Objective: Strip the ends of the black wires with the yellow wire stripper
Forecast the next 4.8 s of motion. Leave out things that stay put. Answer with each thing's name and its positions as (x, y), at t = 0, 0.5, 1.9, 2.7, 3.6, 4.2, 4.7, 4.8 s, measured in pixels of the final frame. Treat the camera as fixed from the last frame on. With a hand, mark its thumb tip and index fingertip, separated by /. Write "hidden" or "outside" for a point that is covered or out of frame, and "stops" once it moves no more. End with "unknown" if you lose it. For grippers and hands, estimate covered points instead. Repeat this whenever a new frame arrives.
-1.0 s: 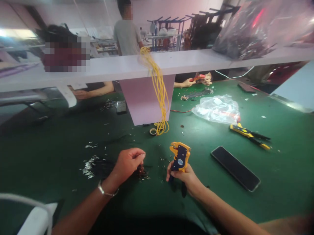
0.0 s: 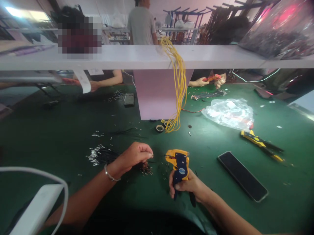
thin black wire: (153, 156) (151, 154) (158, 161) (155, 162) (158, 158) (161, 163) stops
left hand: (152, 156)/(152, 157) (150, 157)/(151, 157) (156, 161)/(157, 163) (154, 161)/(155, 163) (156, 159)/(156, 161) (162, 164)/(160, 168) stops
right hand: (175, 190)/(171, 184) (176, 190)/(172, 185) (174, 191)/(171, 186) (170, 188)/(173, 189) (168, 182)/(173, 187) (172, 175)/(178, 178) stops

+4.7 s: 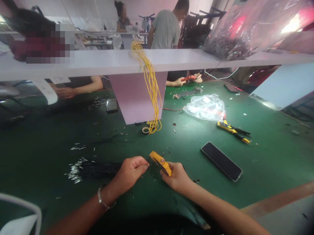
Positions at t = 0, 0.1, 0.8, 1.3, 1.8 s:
yellow and black wire stripper: (163, 165) (163, 165) (166, 162) (168, 158) (163, 161)
right hand: (161, 174)/(168, 178) (162, 174)/(168, 176) (162, 175)/(166, 178) (161, 173)/(160, 170) (159, 175)/(157, 172)

